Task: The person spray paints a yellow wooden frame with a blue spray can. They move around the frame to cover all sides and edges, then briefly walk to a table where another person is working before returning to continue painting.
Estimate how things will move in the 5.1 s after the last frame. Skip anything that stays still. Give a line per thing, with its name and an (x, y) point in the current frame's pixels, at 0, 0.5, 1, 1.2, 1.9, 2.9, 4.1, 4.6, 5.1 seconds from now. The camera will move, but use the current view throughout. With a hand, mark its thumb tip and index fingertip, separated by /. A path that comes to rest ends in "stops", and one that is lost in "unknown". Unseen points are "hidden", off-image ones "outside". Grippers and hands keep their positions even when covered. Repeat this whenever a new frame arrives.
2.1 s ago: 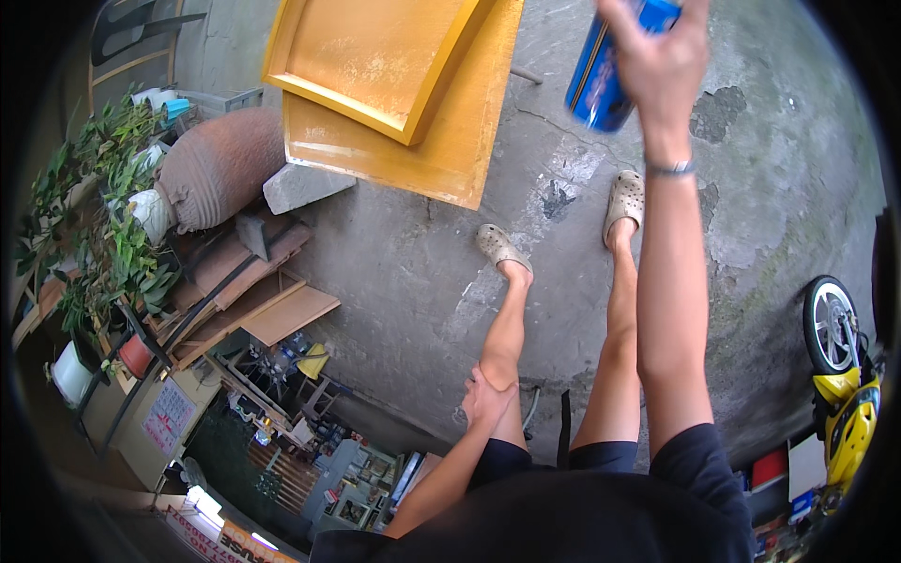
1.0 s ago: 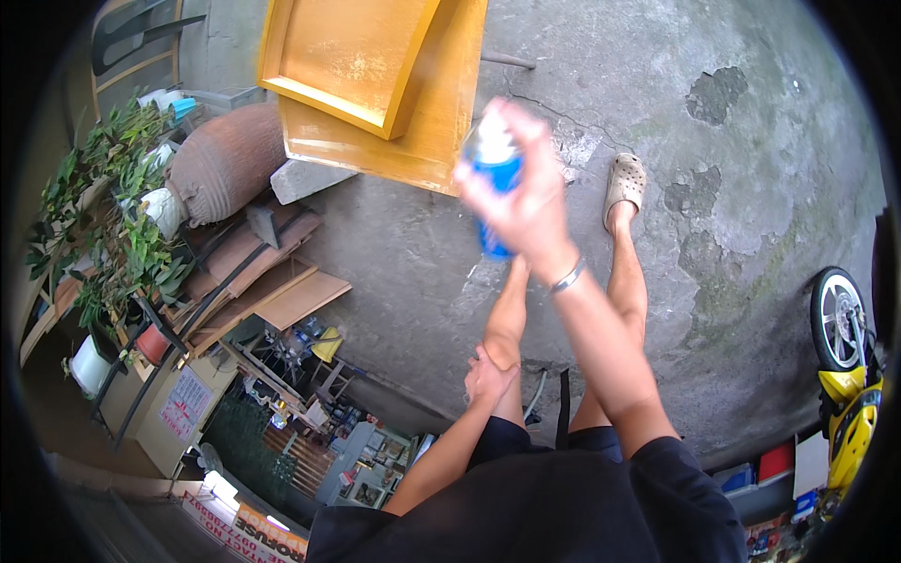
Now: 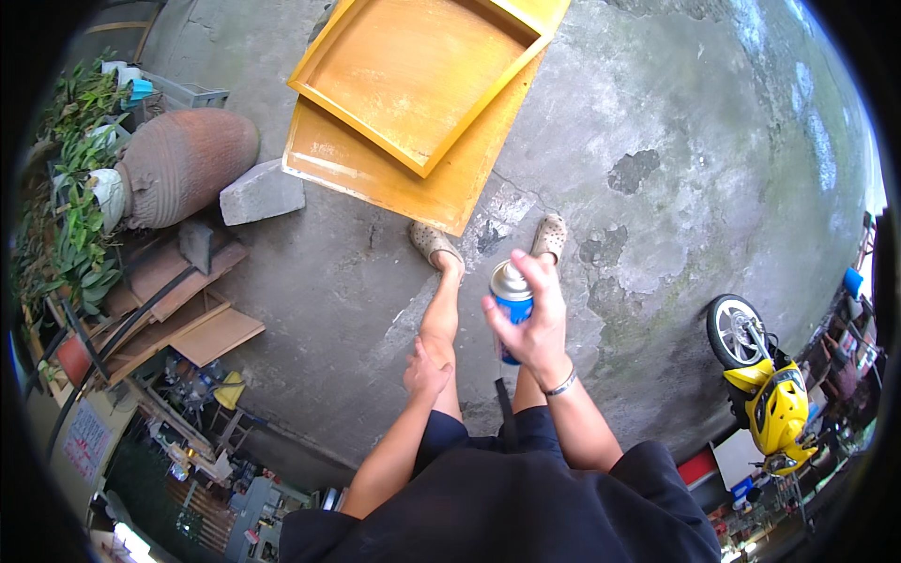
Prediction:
blue spray paint can: (512, 307) (618, 104) (529, 199) (621, 97) (444, 294) (560, 131) (597, 259) (467, 52) (305, 163)
left hand: (450, 369)/(413, 338) (447, 370)/(413, 342) (450, 370)/(415, 341) (450, 369)/(416, 339) (449, 371)/(415, 342) (453, 368)/(417, 339) (417, 342)/(371, 321) (377, 322)/(337, 292) (381, 319)/(341, 291)
right hand: (494, 297)/(522, 250) (611, 58)/(655, 44) (508, 173)/(536, 125) (605, 53)/(649, 39) (430, 290)/(438, 240) (537, 97)/(572, 65) (629, 229)/(642, 216) (472, 7)/outside (295, 142)/(327, 104)

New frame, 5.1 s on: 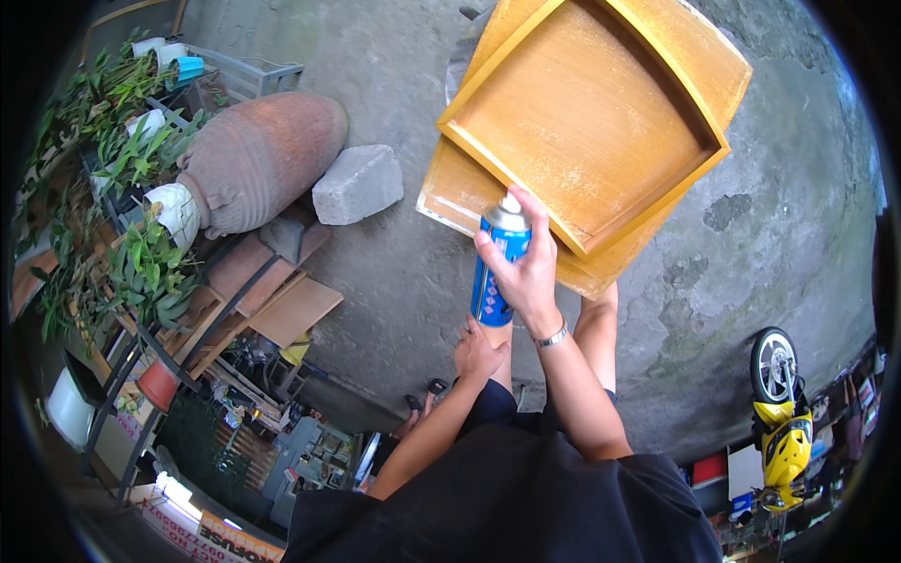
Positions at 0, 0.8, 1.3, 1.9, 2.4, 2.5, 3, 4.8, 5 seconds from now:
blue spray paint can: (500, 262) (533, 227) (669, 84) (506, 242) (540, 205) (503, 253) (640, 83) (792, 340) (745, 351)
left hand: (506, 346)/(468, 314) (509, 345)/(469, 311) (508, 345)/(468, 312) (507, 346)/(468, 312) (508, 346)/(468, 312) (508, 344)/(470, 311) (459, 285)/(448, 274) (560, 260)/(570, 246) (530, 312)/(540, 313)
right hand: (483, 230)/(521, 186) (512, 200)/(555, 152) (684, 37)/(726, 49) (489, 212)/(527, 170) (528, 176)/(575, 138) (482, 233)/(517, 185) (646, 29)/(701, 29) (815, 338)/(821, 321) (772, 334)/(783, 314)

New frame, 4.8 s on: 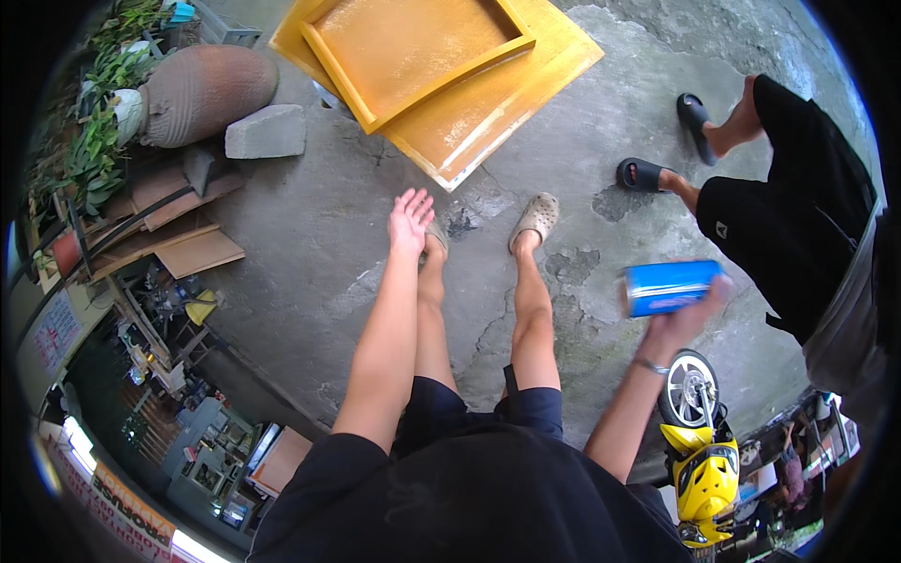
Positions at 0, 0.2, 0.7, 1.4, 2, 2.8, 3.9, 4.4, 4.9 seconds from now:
blue spray paint can: (673, 287) (595, 293) (545, 267) (415, 216) (464, 190) (531, 147) (538, 146) (371, 248) (448, 192)
left hand: (394, 196)/(411, 189) (363, 248)/(375, 253) (353, 287)/(353, 293) (379, 324)/(353, 293) (378, 322)/(352, 292) (391, 333)/(358, 300) (387, 331)/(358, 301) (378, 330)/(352, 300) (375, 330)/(350, 300)
right hand: (708, 279)/(718, 267) (630, 266)/(653, 252) (549, 248)/(589, 246) (410, 194)/(451, 177) (469, 165)/(519, 165) (543, 116)/(586, 117) (554, 113)/(601, 111) (354, 241)/(383, 206) (446, 164)/(495, 155)

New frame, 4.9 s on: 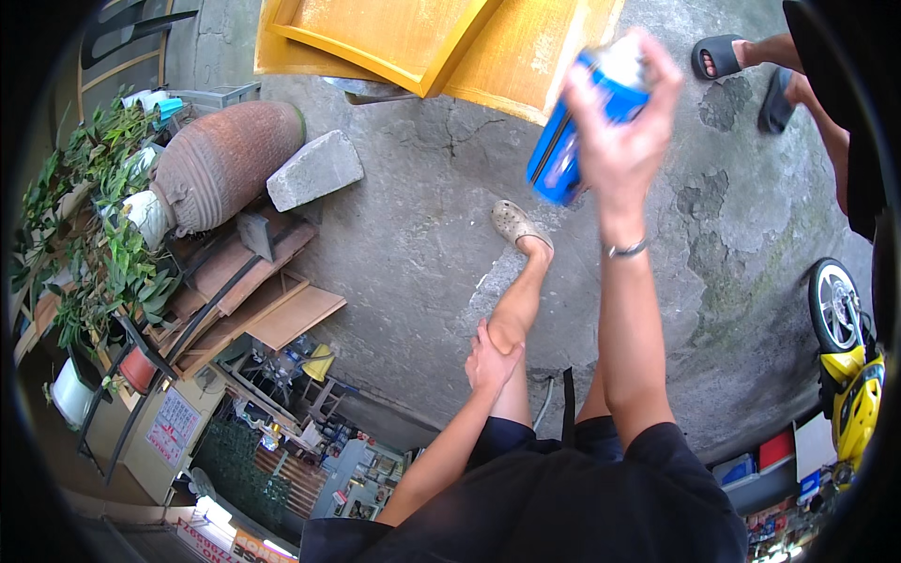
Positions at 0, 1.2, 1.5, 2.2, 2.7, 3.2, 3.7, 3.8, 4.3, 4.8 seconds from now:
blue spray paint can: (584, 124) (483, 255) (627, 71) (569, 146) (671, 25) (647, 39) (622, 86) (582, 162) outside (483, 228)
right hand: (564, 80)/(627, 46) (455, 246)/(476, 187) (622, 28)/(667, 11) (535, 123)/(575, 67) outside outside (588, 40)/outside (548, 129)/(598, 61) unknown

